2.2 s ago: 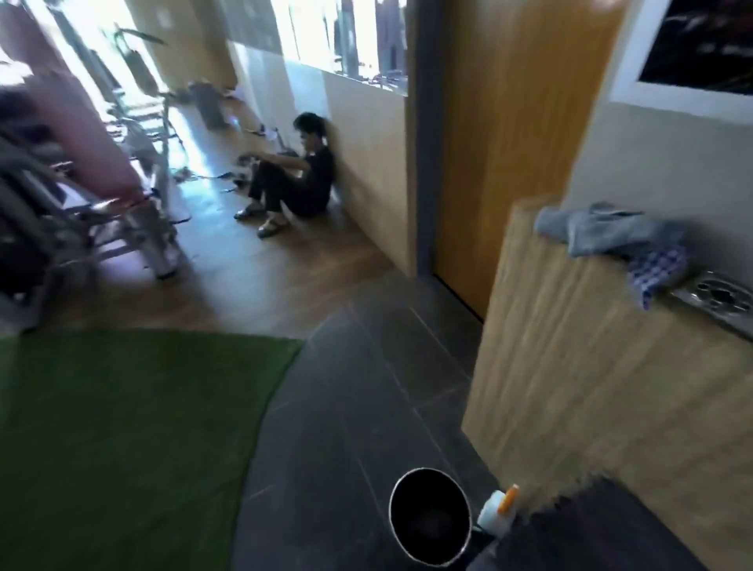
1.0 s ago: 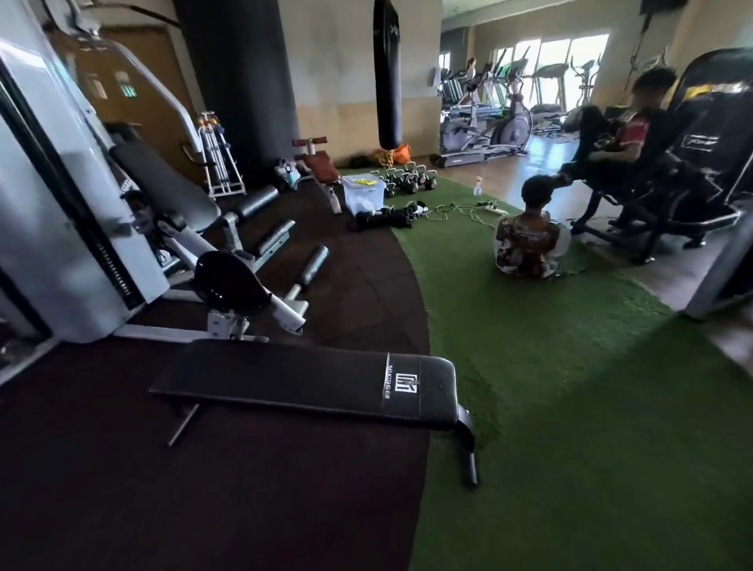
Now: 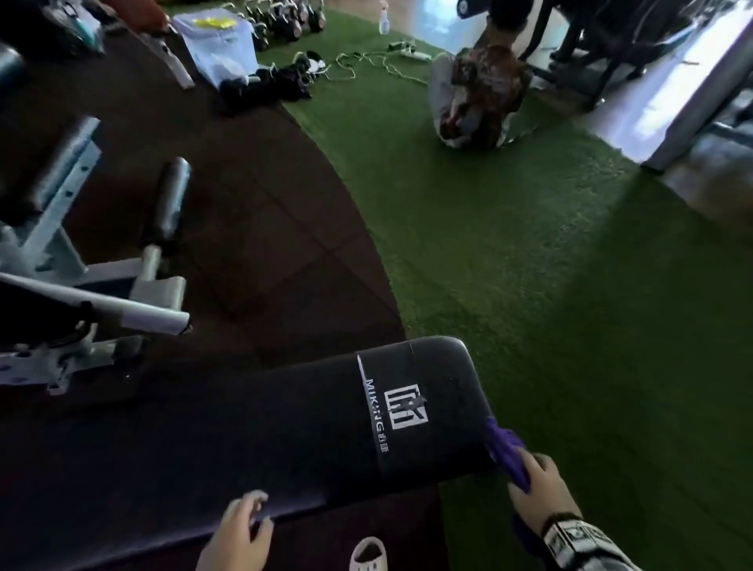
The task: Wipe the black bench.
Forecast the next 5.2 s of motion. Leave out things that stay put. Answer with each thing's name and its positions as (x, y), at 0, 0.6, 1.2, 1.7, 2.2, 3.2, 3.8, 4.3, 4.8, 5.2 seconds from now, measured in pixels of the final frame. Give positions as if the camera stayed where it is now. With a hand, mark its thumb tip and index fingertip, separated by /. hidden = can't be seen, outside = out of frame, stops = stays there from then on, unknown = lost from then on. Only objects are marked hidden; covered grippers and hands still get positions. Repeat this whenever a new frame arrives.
purple towel: hidden (472, 424) (459, 442) (442, 433) (443, 409) (435, 385) (451, 373) (453, 356) (444, 344) (428, 348)

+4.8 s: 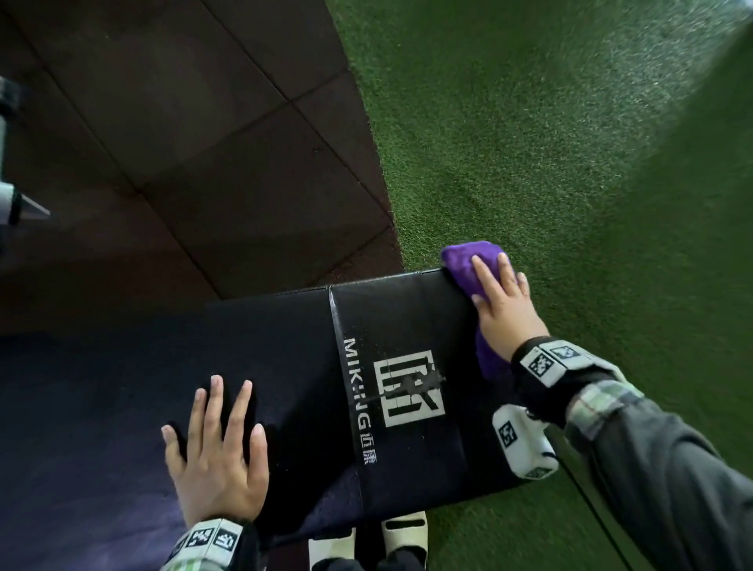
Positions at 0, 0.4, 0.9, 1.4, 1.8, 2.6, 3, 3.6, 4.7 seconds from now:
purple towel: (480, 280) (456, 289) (441, 268) (443, 270) (512, 309) (545, 451) (516, 478) (498, 485) (469, 409)
left hand: (256, 431)/(244, 388) (257, 430)/(245, 389) (258, 432)/(248, 388) (259, 431)/(247, 387) (256, 430)/(245, 388) (257, 429)/(244, 385) (259, 429)/(245, 386) (235, 450)/(236, 400) (236, 451)/(236, 401)
right hand: (476, 297)/(475, 257) (450, 313)/(442, 274) (443, 259)/(437, 250) (442, 269)/(434, 252) (507, 298)/(515, 273) (551, 436)/(570, 422) (518, 462)/(555, 468) (469, 479)/(515, 463) (441, 441)/(442, 400)

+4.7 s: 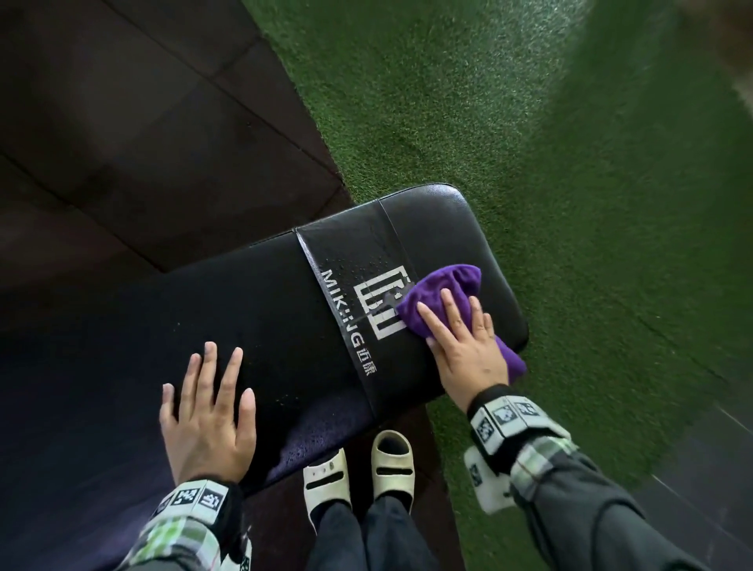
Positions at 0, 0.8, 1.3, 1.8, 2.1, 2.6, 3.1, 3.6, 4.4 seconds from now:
purple towel: (447, 306) (394, 330) (406, 251) (415, 264) (364, 282) (373, 268) (410, 224) (339, 247) (360, 221)
right hand: (429, 339)/(423, 306) (388, 375)/(369, 341) (386, 280)/(384, 247) (408, 300)/(398, 262) (365, 328)/(339, 293) (368, 307)/(349, 269) (399, 246)/(391, 208) (369, 276)/(328, 250) (366, 242)/(342, 208)

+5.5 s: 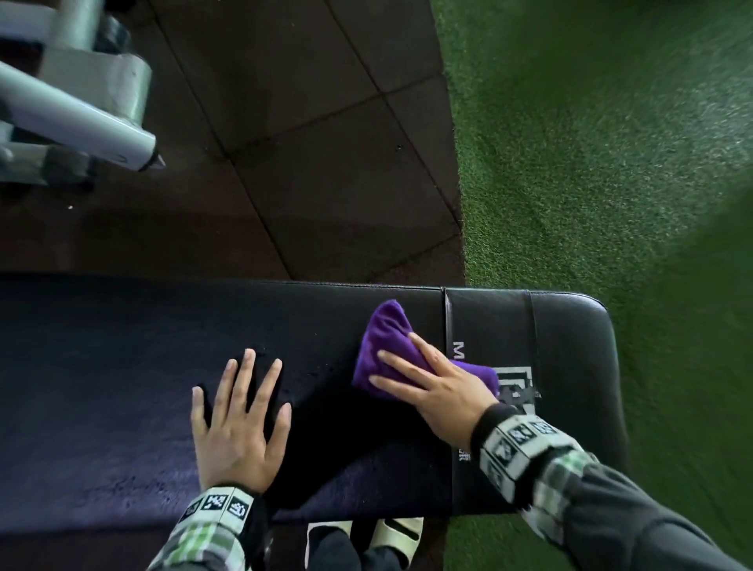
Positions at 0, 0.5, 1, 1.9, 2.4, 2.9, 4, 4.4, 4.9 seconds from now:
purple towel: (398, 356) (414, 308) (433, 303) (413, 415) (450, 392) (463, 425) (490, 497) (430, 511) (408, 513)
left hand: (284, 406)/(273, 366) (283, 406)/(272, 366) (283, 406)/(271, 365) (281, 424)/(271, 381) (281, 430)/(271, 387) (280, 430)/(269, 387) (260, 435)/(265, 389) (245, 436)/(261, 385) (245, 437)/(262, 388)
right hand: (424, 403)/(376, 378) (424, 349)/(390, 319) (436, 329)/(409, 292) (419, 461)/(379, 428) (450, 438)/(422, 394) (474, 473)/(440, 430) (484, 487)/(527, 496) (464, 498)/(495, 519) (439, 499)/(478, 513)

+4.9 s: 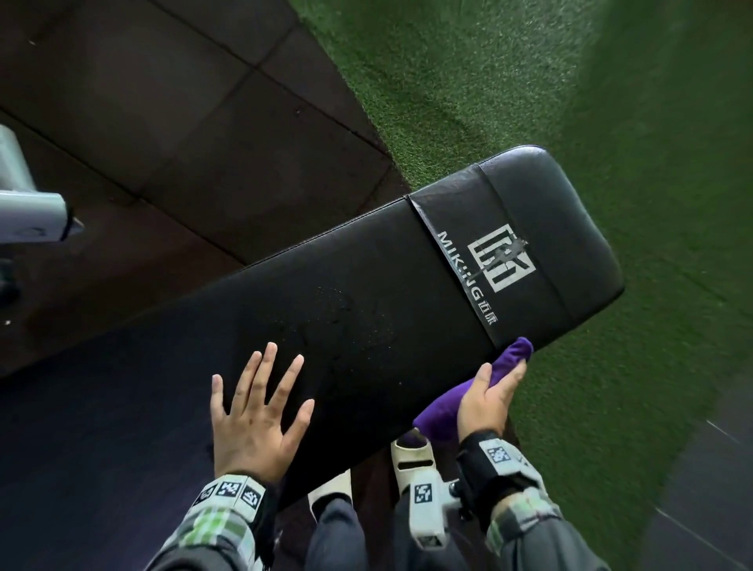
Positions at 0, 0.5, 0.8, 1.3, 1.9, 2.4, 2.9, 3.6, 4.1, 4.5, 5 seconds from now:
purple towel: (471, 391) (480, 322) (436, 250) (378, 207) (354, 226) (387, 230) (357, 290) (377, 263) (335, 298) (336, 253) (402, 287)
left hand: (307, 400)/(298, 359) (307, 399)/(298, 358) (305, 398)/(299, 359) (304, 398)/(298, 359) (305, 399)/(301, 363) (241, 397)/(224, 368) stops
right hand: (489, 365)/(524, 359) (449, 343)/(454, 310) (414, 265)/(417, 230) (364, 216)/(353, 200) (343, 241)/(332, 227) (389, 254)/(378, 219) (398, 322)/(345, 307) (408, 300)/(357, 278) (376, 328)/(321, 317) (354, 280)/(311, 255) (439, 330)/(383, 299)

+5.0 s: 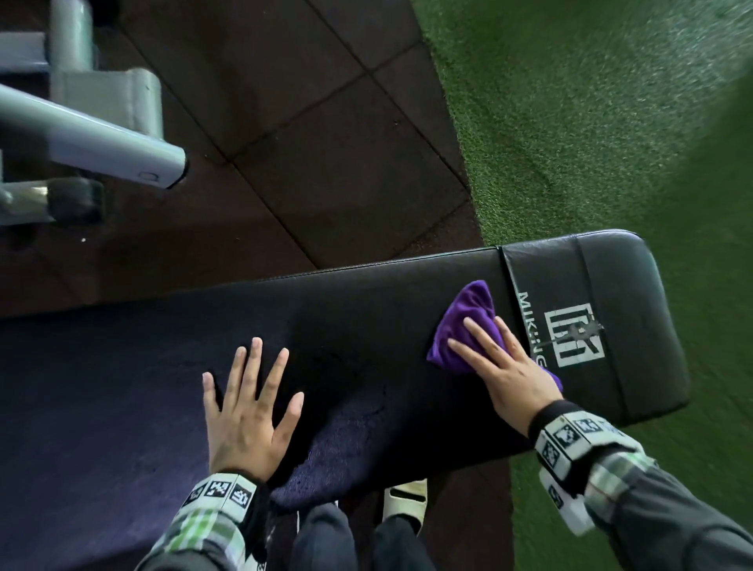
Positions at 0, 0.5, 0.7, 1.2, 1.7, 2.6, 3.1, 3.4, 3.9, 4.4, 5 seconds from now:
purple towel: (471, 333) (421, 430) (472, 406) (426, 442) (421, 383) (424, 414) (449, 382) (344, 438) (421, 395) (426, 424) (414, 431)
left hand: (299, 393)/(285, 356) (300, 414)/(287, 374) (299, 413)/(286, 375) (299, 415)/(285, 374) (300, 416)/(286, 374) (301, 414)/(286, 372) (249, 417)/(255, 370) stops
right hand: (494, 386)/(450, 339) (451, 474)/(398, 454) (507, 445)/(449, 420) (460, 484)/(408, 466) (434, 425)/(395, 394) (427, 453)/(402, 417) (424, 405)/(432, 365) (348, 482)/(319, 439) (400, 422)/(403, 380) (414, 461)/(410, 417) (411, 477)/(395, 428)

